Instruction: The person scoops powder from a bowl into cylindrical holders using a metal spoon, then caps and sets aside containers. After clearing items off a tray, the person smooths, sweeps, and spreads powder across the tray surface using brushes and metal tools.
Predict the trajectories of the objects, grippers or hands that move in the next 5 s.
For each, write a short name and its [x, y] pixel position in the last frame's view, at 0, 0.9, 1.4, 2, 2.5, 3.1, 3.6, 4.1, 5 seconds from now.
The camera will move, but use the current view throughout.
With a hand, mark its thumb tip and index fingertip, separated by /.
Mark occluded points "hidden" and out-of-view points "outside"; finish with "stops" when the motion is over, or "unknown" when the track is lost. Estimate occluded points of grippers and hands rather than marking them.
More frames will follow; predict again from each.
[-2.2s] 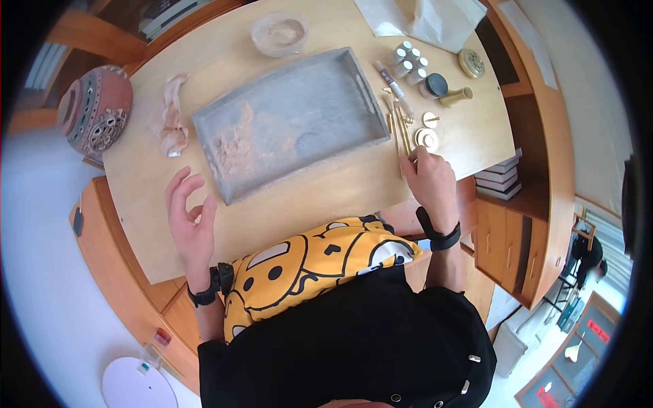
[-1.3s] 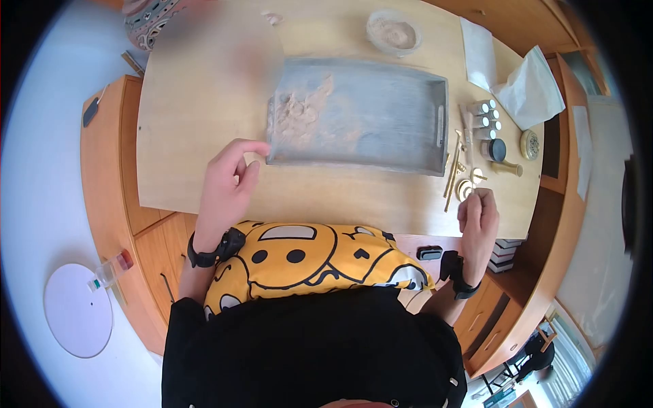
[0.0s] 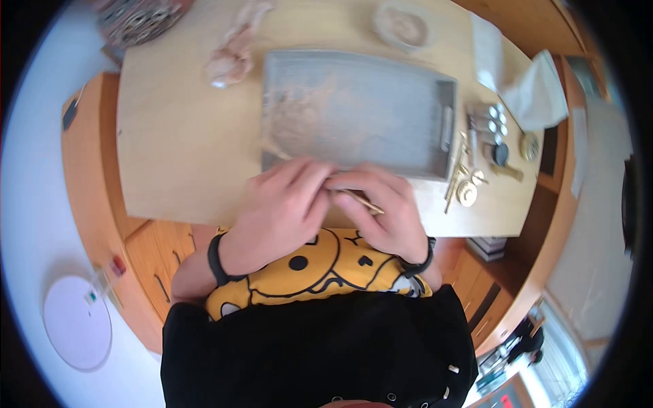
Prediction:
gold-handled soft brush: [352, 195] [291, 177] [286, 179] [281, 164] [283, 163] [293, 158] [276, 158] [287, 139] [229, 139]
thin brass spatula with flat blade: [455, 171] [455, 171] [455, 171] [455, 171] [455, 171] [459, 162] [457, 162] [430, 162] [209, 129]
left hand: [319, 187]/[334, 174] [312, 179]/[321, 172] [307, 182]/[313, 187] [279, 171]/[272, 182] [282, 175]/[286, 168] [287, 183]/[316, 168] [269, 183]/[295, 161] [285, 164]/[303, 136] [223, 128]/[240, 130]
right hand: [336, 199]/[336, 180] [463, 213]/[464, 217] [452, 209]/[457, 214] [453, 203]/[457, 208] [451, 202]/[455, 205] [454, 187]/[459, 194] [450, 185]/[456, 191] [430, 198]/[428, 212] [448, 205]/[452, 210]

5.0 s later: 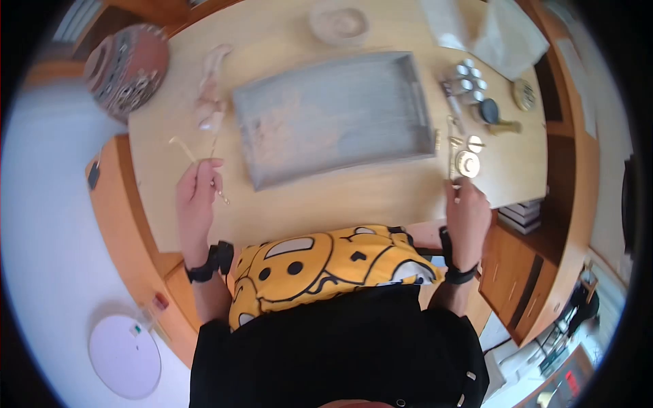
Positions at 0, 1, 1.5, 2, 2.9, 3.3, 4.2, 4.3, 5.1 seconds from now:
thin brass spatula with flat blade: [199, 167] [207, 184] [205, 195] [209, 185] [219, 171] [210, 146] [216, 150] [215, 149] [224, 153]
long slender brass spoon: [450, 158] [450, 158] [447, 156] [445, 171] outside [314, 3] [314, 124] [317, 124] [296, 129]
clear round bowl of powder: [341, 22] [341, 22] [341, 22] [341, 22] [344, 20] [296, 37] [280, 41] stops
left hand: [207, 164]/[223, 163] [208, 184]/[210, 177] [209, 186]/[210, 179] [208, 185]/[210, 178] [212, 178]/[209, 176] [205, 152]/[203, 147] [214, 155]/[210, 154] [212, 155]/[208, 154] [223, 158]/[220, 157]
right hand: [445, 182]/[453, 186] [449, 170]/[458, 177] [451, 163]/[458, 170] [450, 169]/[455, 178] [368, 10]/[391, 16] [315, 17]/[334, 19] [342, 129]/[351, 126] [344, 129]/[352, 127] [321, 133]/[327, 131]

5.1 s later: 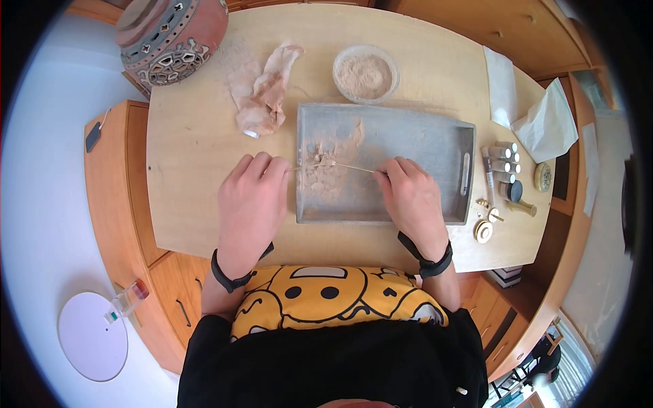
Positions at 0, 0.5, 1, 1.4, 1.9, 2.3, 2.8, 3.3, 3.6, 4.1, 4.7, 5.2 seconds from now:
thin brass spatula with flat blade: [288, 170] [284, 169] [280, 160] [280, 159] [281, 157] [284, 155] [293, 149] [292, 149] [293, 153] [296, 158] stops
long slender brass spoon: [371, 171] [405, 136] [420, 120] [373, 164] [357, 178] [391, 158] [425, 114] [399, 172] [404, 150] [392, 179] [396, 174] [406, 156]
left hand: [283, 174]/[281, 173] [278, 176]/[276, 171] [274, 168]/[273, 161] [277, 165]/[277, 158] [279, 164]/[280, 157] [281, 162]/[282, 154] [290, 158]/[285, 151] [287, 158]/[285, 153] [290, 159]/[285, 153] [296, 162]/[291, 158] stops
right hand: [382, 177]/[388, 177] [414, 144]/[418, 145] [431, 133]/[432, 129] [385, 171]/[390, 169] [367, 182]/[368, 179] [403, 164]/[403, 160] [432, 127]/[435, 126] [410, 174]/[411, 171] [413, 161]/[415, 157] [403, 184]/[405, 181] [406, 180]/[409, 176] [413, 170]/[415, 166]

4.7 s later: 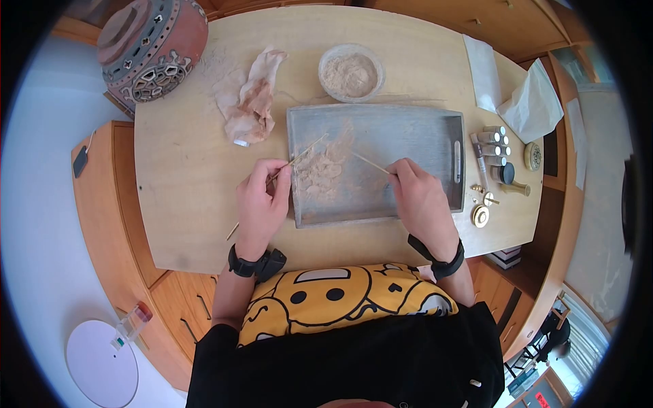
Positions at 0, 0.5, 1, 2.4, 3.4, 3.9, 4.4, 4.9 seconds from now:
long slender brass spoon: [386, 171] [394, 153] [397, 148] [390, 150] [352, 169] [393, 144] [419, 100] [402, 179]
right hand: [396, 176]/[399, 172] [402, 166]/[403, 162] [403, 160]/[406, 158] [399, 160]/[400, 157] [362, 173]/[366, 171] [407, 149]/[407, 147] [431, 114]/[431, 109] [414, 182]/[414, 178]

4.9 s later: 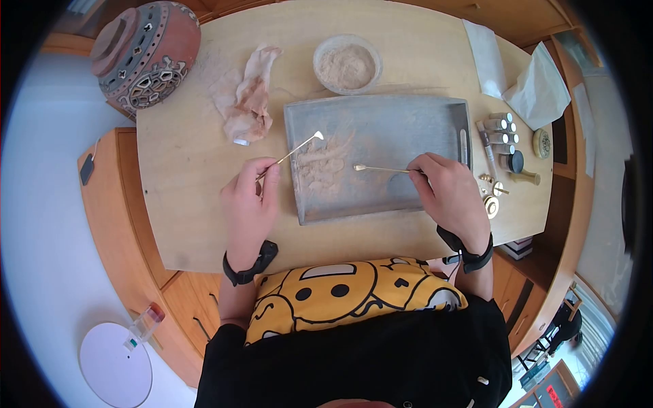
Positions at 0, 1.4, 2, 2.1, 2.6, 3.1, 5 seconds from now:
thin brass spatula with flat blade: [281, 161] [274, 166] [305, 88] [294, 93] [273, 132] [274, 138] hidden
long slender brass spoon: [404, 171] [392, 147] [419, 98] [416, 107] [358, 153] [348, 172] [356, 188]
left hand: [274, 167]/[270, 164] [265, 172]/[262, 171] [297, 96]/[296, 89] [288, 104]/[290, 94] [265, 141]/[267, 140] [268, 145]/[269, 145] unknown
right hand: [416, 174]/[416, 170] [407, 154]/[408, 152] [429, 110]/[433, 107] [431, 123]/[434, 120] [371, 156]/[378, 155] [363, 171]/[366, 168] [372, 187]/[371, 183]

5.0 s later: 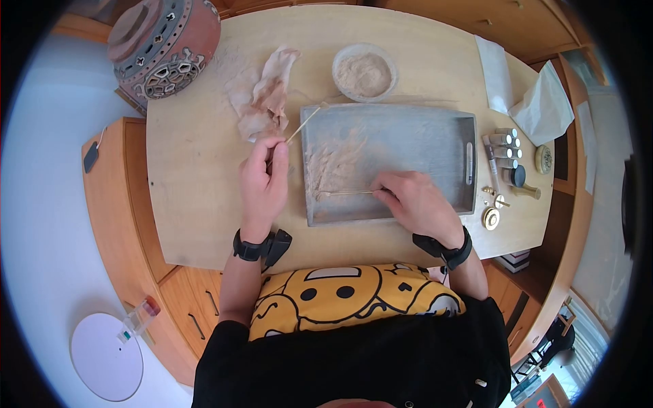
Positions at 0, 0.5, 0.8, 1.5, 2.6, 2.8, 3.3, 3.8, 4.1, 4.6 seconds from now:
long slender brass spoon: [366, 192] [361, 207] [361, 206] [413, 97] [362, 178] [366, 173] [358, 172] [356, 174] [369, 168] [355, 161]
right hand: [382, 192]/[381, 188] [376, 207]/[376, 203] [374, 204]/[373, 201] [428, 104]/[428, 103] [380, 184]/[380, 179] [389, 185]/[386, 179] [380, 184]/[373, 173] [378, 186]/[372, 177] [389, 182]/[384, 174] [376, 181]/[371, 174]

